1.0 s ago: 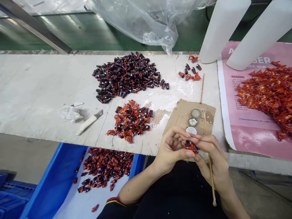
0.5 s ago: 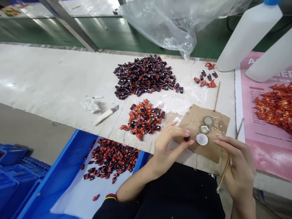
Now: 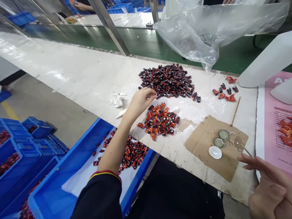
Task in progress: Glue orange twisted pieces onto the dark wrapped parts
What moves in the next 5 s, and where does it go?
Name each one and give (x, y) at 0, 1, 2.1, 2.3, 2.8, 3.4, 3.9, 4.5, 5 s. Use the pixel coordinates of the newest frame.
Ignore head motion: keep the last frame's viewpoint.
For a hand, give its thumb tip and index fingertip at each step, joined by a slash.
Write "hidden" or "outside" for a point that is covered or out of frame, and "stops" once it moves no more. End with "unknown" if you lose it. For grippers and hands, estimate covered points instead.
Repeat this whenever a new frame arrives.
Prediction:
thin wooden glue stick: (264, 170) (268, 182) (258, 173) (257, 172) (254, 172) (256, 173) (256, 173) (255, 174) (256, 176)
dark wrapped part: hidden (197, 145) (206, 156) stops
left hand: (156, 97)/(156, 97) (204, 154)/(204, 143) (213, 165)/(213, 154) stops
right hand: (268, 183)/(246, 160) (255, 171)/(247, 166) (248, 163)/(244, 161) (248, 163)/(245, 162) (246, 163)/(242, 163) (246, 163)/(244, 162) (247, 164)/(245, 163) (246, 165)/(244, 159) (244, 166)/(243, 162)

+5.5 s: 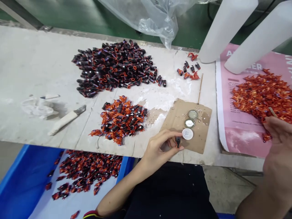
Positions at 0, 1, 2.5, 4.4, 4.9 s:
thin wooden glue stick: (221, 155) (226, 178) (207, 170) hidden (226, 151)
dark wrapped part: (178, 141) (187, 142) (187, 152) hidden hidden
orange twisted piece: hidden (203, 149) (190, 153) hidden hidden
left hand: (184, 148)/(184, 137) (189, 145)/(194, 137) (196, 163)/(196, 156) (98, 93)/(103, 93) (106, 93)/(115, 92)

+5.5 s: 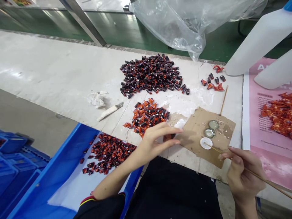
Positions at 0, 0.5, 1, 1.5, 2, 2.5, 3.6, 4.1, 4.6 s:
thin wooden glue stick: (249, 170) (256, 166) (252, 165) (250, 162) (249, 162) (249, 163) outside (282, 166) (231, 175)
dark wrapped part: (169, 137) (195, 144) (199, 149) (199, 151) (200, 150) (199, 149) (192, 146) (199, 150) (204, 156)
orange twisted piece: hidden hidden hidden hidden hidden hidden hidden (258, 145) (208, 156)
left hand: (180, 142)/(183, 134) (200, 151)/(204, 142) (204, 155)/(207, 147) (204, 157)/(207, 148) (205, 157)/(207, 148) (203, 155)/(207, 147) (197, 152)/(201, 143) (202, 156)/(207, 148) (209, 160)/(215, 152)
right hand: (229, 156)/(228, 148) (264, 159)/(257, 153) (253, 157)/(244, 153) (248, 153)/(239, 150) (245, 153)/(237, 151) (244, 154)/(236, 154) (268, 123)/(271, 128) (258, 147)/(254, 138) (212, 162)/(207, 159)

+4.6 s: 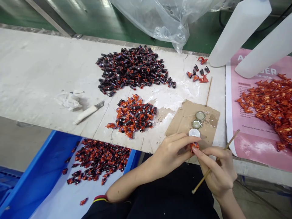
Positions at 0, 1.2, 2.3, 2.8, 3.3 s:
thin wooden glue stick: (216, 161) (210, 165) (209, 166) (209, 169) (209, 164)
dark wrapped part: (192, 147) (194, 150) (191, 153) (192, 154) (192, 148)
orange twisted piece: (195, 147) (197, 152) (194, 156) (196, 157) (197, 150)
left hand: (196, 150)/(201, 142) (200, 158)/(202, 148) (202, 169)/(199, 156) (202, 170)/(196, 156) (203, 159)/(201, 149)
right hand: (199, 152)/(193, 149) (197, 151)/(198, 156) (196, 154)/(192, 155) (195, 158)/(192, 152) (195, 151)/(193, 144)

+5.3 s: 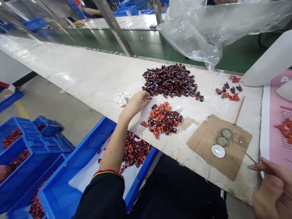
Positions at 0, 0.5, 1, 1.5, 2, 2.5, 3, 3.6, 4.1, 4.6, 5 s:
thin wooden glue stick: hidden (265, 187) (271, 182) (271, 181) (274, 174) (267, 173) (263, 170) (260, 170) (261, 172) (257, 169) (258, 169)
dark wrapped part: (149, 98) (180, 127) (204, 147) (206, 146) (207, 148) (209, 152) stops
left hand: (150, 101)/(151, 99) (182, 133)/(178, 132) (210, 159)/(209, 145) (211, 156)/(213, 144) (213, 160)/(213, 146) (217, 163)/(213, 149) (216, 164)/(213, 150) (217, 164)/(213, 150) stops

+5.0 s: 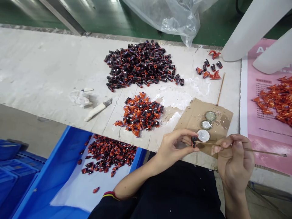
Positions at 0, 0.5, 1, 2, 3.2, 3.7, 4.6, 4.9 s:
thin wooden glue stick: (240, 148) (242, 151) (243, 152) outside (235, 183) (229, 180) (226, 175) (226, 174)
dark wrapped part: (194, 141) (194, 141) (193, 140) (194, 140) (208, 149) (210, 154) (207, 156) (206, 156)
orange twisted piece: hidden hidden hidden hidden (210, 152) (212, 157) (210, 158) (211, 160)
left hand: (204, 153)/(197, 138) (203, 152)/(198, 138) (203, 151)/(197, 137) (198, 148)/(198, 137) (207, 153)/(218, 148) (217, 167)/(223, 153) (218, 167)/(209, 160) (223, 171)/(205, 159)
right hand: (235, 140)/(229, 140) (235, 142)/(230, 141) (234, 144)/(229, 142) (285, 124)/(289, 123) (208, 155)/(211, 165) (208, 154)/(211, 163) (205, 157)/(206, 156) (205, 160)/(202, 154)

